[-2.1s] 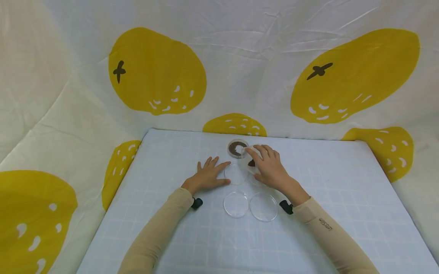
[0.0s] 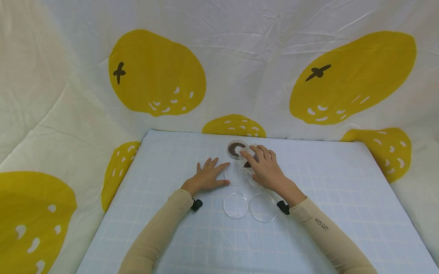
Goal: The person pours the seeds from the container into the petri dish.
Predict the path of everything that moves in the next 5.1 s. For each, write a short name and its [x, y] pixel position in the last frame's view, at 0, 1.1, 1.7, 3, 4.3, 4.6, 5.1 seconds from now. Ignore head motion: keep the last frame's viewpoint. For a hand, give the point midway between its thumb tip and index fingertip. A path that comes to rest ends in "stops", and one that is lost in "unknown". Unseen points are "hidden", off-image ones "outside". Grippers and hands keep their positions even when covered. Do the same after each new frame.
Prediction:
right hand: [248, 163] [246, 163] [246, 163] [244, 163] [245, 166] [251, 163] [259, 160]

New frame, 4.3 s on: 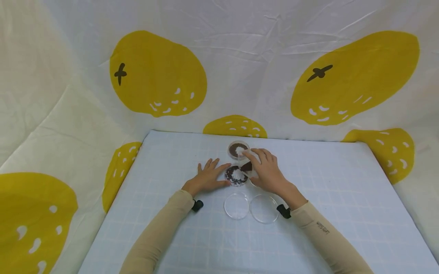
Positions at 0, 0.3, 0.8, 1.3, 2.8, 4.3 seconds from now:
translucent plastic seed container: [249, 163] [252, 163] [260, 162] [265, 160] [282, 158] [313, 162]
right hand: [246, 167] [252, 164] [260, 161] [268, 160] [288, 159] [320, 162]

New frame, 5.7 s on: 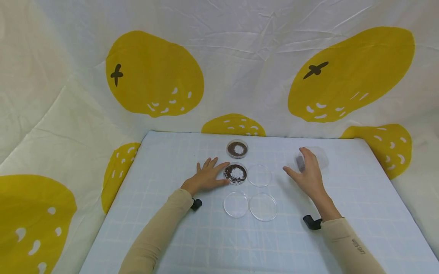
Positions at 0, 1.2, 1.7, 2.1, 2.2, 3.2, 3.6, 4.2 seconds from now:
clear petri dish lid: [260, 175] [260, 175] [259, 175] [260, 175] [260, 175] [257, 170] [252, 169] [244, 169]
right hand: [294, 159] [267, 178] [265, 178] [265, 177] [265, 176] [257, 169] [252, 168] [245, 168]

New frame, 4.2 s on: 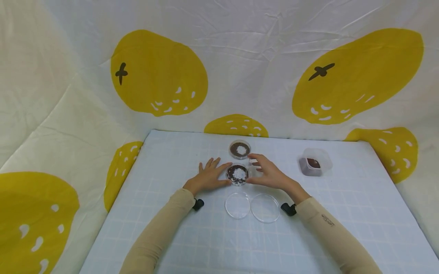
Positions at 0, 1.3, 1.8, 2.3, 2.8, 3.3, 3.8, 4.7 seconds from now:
clear petri dish lid: [247, 170] [238, 171] stops
right hand: [247, 168] [236, 170] [234, 171] [232, 172] [231, 173] [232, 174] [243, 166] [284, 169]

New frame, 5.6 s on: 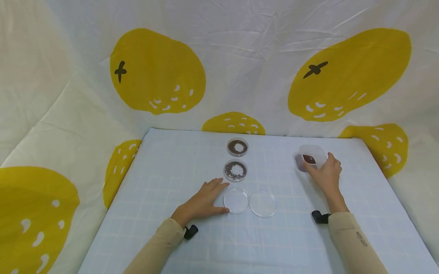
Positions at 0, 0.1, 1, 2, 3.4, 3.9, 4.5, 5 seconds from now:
translucent plastic seed container: [311, 158] [311, 158] [306, 158] [287, 161] [260, 182] [257, 185] [256, 185] [253, 185]
right hand: [319, 159] [318, 159] [313, 158] [291, 162] [262, 183] [257, 187] [253, 190] [251, 192]

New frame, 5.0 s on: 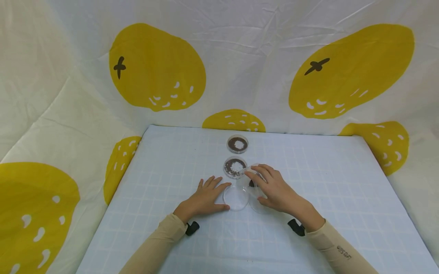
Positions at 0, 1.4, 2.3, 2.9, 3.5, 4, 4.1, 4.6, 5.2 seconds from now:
right hand: [251, 189] [249, 190] [248, 190] [247, 189] [247, 189] [247, 190] [247, 190] [249, 191] [256, 182]

